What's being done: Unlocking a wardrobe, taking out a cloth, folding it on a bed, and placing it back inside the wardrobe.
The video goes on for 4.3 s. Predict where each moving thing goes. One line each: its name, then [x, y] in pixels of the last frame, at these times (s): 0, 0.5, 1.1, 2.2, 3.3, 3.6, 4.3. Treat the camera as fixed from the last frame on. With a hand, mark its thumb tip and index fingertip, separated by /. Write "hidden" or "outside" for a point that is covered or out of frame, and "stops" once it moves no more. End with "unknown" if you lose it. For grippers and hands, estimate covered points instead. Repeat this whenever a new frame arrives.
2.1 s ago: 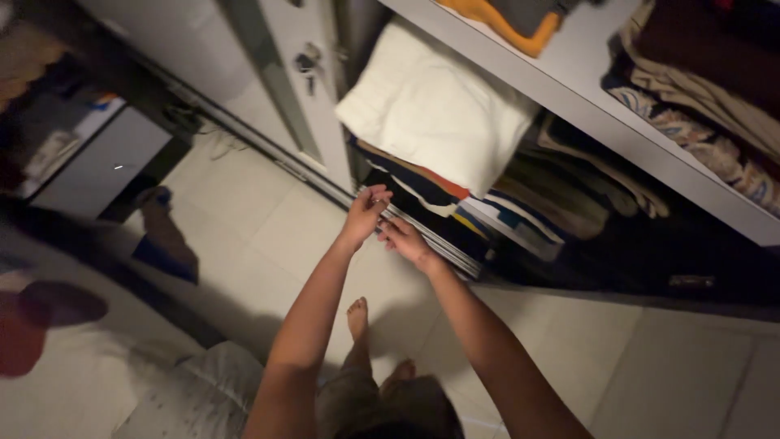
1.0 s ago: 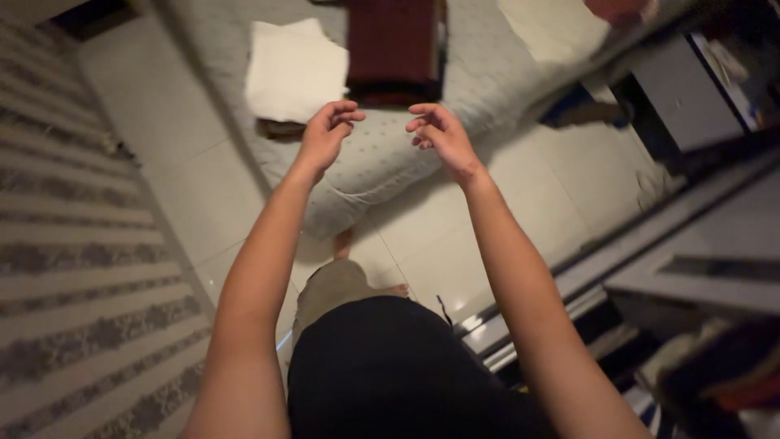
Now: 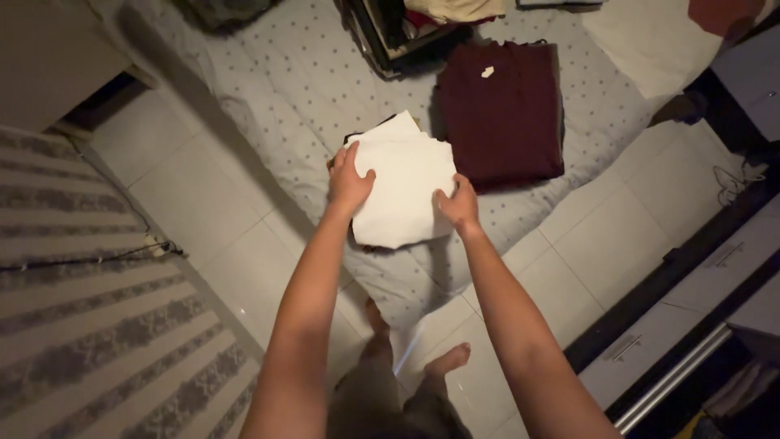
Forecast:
white folded cloth: [402, 191] [402, 187] [405, 195] [401, 184] [432, 197] [478, 262] [655, 346]
left hand: [372, 173]/[358, 145] [363, 152]/[364, 146] [382, 187]/[364, 175] [415, 220]/[430, 206] [409, 218]/[406, 197] [466, 234]/[441, 209] [616, 318]/[607, 278]
right hand: [437, 191]/[456, 176] [439, 178]/[446, 170] [428, 193]/[443, 179] [424, 240]/[417, 247] [450, 211]/[452, 194] [519, 268]/[519, 239] [758, 382]/[741, 360]

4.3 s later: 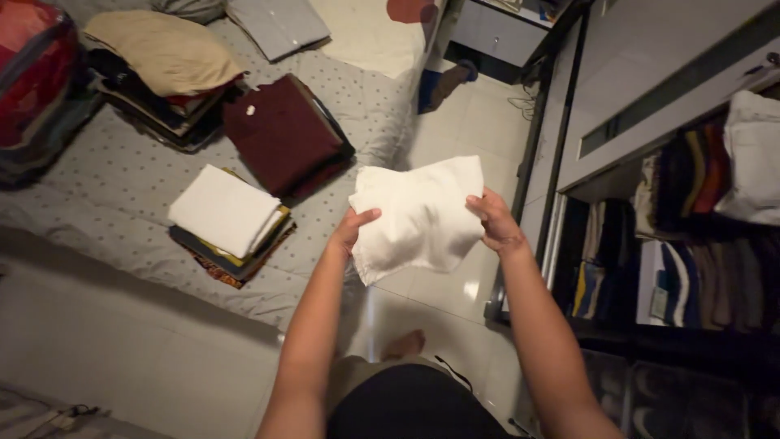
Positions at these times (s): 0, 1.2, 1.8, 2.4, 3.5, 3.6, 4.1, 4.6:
white folded cloth: [418, 217] [558, 189] [557, 153] [559, 143] [589, 132] [603, 139] [661, 164] [722, 166]
left hand: [384, 214]/[380, 195] [525, 192]/[508, 176] [545, 135]/[569, 117] [574, 100]/[563, 78] [602, 97]/[612, 95] [614, 99]/[625, 97] [685, 127]/[711, 120] [759, 125]/outside
right hand: [466, 198]/[460, 193] [617, 173]/[618, 161] [589, 116]/[584, 95] [631, 159]/[595, 141] [614, 127]/[630, 136] [624, 136]/[643, 148] [678, 160]/[728, 182] [726, 165]/outside

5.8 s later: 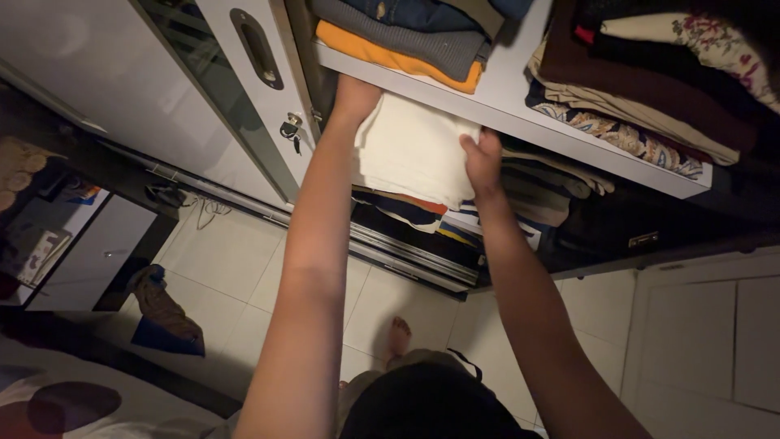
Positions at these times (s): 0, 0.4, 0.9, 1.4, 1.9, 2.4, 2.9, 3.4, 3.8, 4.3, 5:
white folded cloth: [417, 146] [415, 146] [417, 141] [407, 141] [407, 141] [407, 141] [407, 137] [401, 117] [406, 116] [403, 113] [414, 115]
stack of folded clothes topped with cream trousers: [400, 205] [400, 205] [400, 205] [400, 205] [400, 205] [400, 205] [383, 232] [393, 161] [398, 157] [398, 146] [414, 155]
left hand: [387, 96]/[382, 80] [375, 135]/[354, 111] [411, 150]/[414, 117] [416, 128]/[400, 94] [404, 176]/[397, 146] [377, 218]/[350, 206] [407, 169]/[372, 177] [412, 139]/[375, 149] [393, 144]/[364, 155] [399, 120]/[366, 124] [298, 221]/[298, 215]
right hand: [456, 132]/[467, 117] [455, 156]/[462, 149] [450, 172]/[470, 161] [414, 151]/[436, 115] [431, 177]/[451, 154] [420, 234]/[443, 211] [435, 179]/[452, 188] [436, 144]/[445, 162] [436, 166]/[448, 169] [441, 153]/[440, 155] [381, 213]/[382, 192]

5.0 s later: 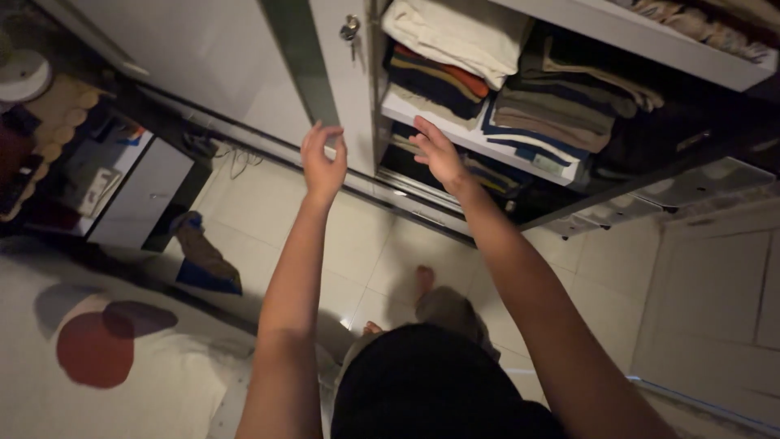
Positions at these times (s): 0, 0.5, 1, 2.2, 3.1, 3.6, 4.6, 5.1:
sliding wardrobe door with glass strip and key: [262, 67] [262, 67] [274, 32] [361, 69] [476, 117] [507, 143] [517, 122] [393, 98]
left hand: [340, 138]/[341, 131] [348, 35]/[337, 29] [341, 32]/[350, 44] [445, 73]/[441, 96] [584, 121]/[569, 144] [641, 134]/[612, 156] [642, 143]/[628, 171] [497, 203]/[493, 212]
right hand: [418, 134]/[418, 116] [369, 76]/[373, 53] [351, 82]/[364, 82] [439, 115]/[449, 109] [541, 159]/[525, 187] [557, 171]/[544, 180] [556, 177]/[555, 162] [518, 201]/[503, 197]

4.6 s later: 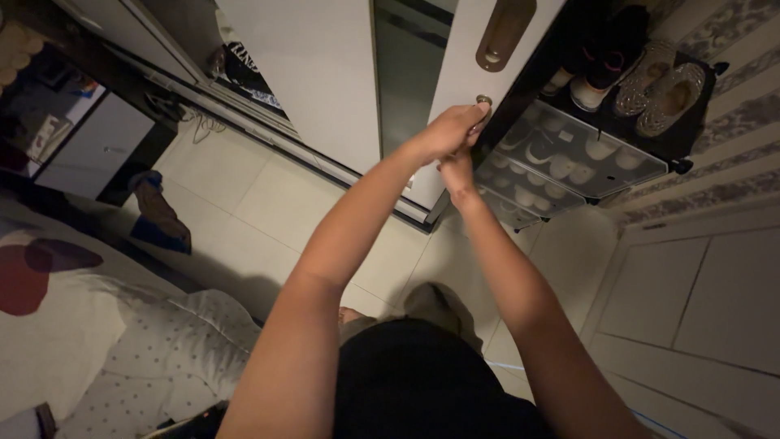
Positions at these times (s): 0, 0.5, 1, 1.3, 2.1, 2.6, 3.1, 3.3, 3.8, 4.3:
sliding wardrobe door with glass strip and key: [384, 79] [361, 72] stops
left hand: [488, 104]/[476, 132] [358, 161]/[362, 172] [315, 436]/[315, 434] outside outside outside outside outside outside outside
right hand: [438, 144]/[444, 130] [391, 164]/[384, 160] [331, 378]/[316, 378] outside outside outside outside outside outside outside

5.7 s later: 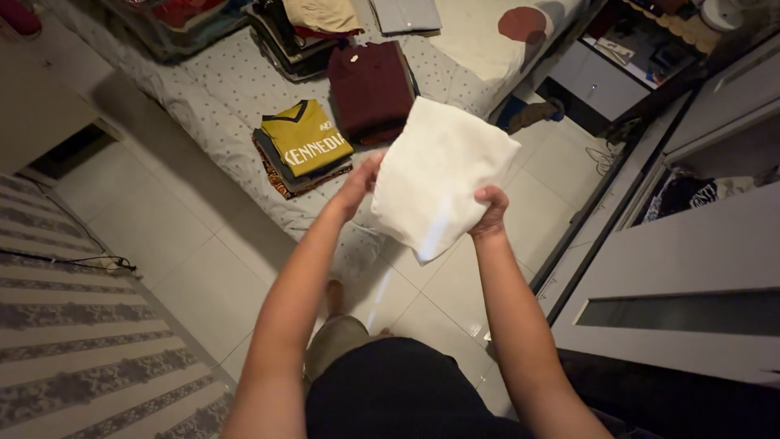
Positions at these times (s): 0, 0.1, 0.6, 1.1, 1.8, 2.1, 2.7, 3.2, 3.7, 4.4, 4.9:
white folded cloth: [441, 177] [439, 180] [414, 167] [398, 140] [480, 129] [547, 133] [592, 53] [617, 14] outside outside [497, 8]
left hand: [381, 152]/[393, 155] [396, 165]/[406, 172] [414, 147]/[405, 136] [394, 134]/[395, 117] [472, 114]/[466, 103] [526, 136]/[527, 124] [621, 43]/[594, 44] [613, 4]/[608, 8] outside outside [470, 17]/[457, 33]
right hand: [483, 190]/[463, 151] [484, 191]/[463, 151] [422, 157]/[435, 151] [429, 146]/[448, 126] [523, 138]/[538, 132] [580, 121]/[599, 112] [582, 44]/[620, 34] outside outside outside [521, 16]/[528, 25]

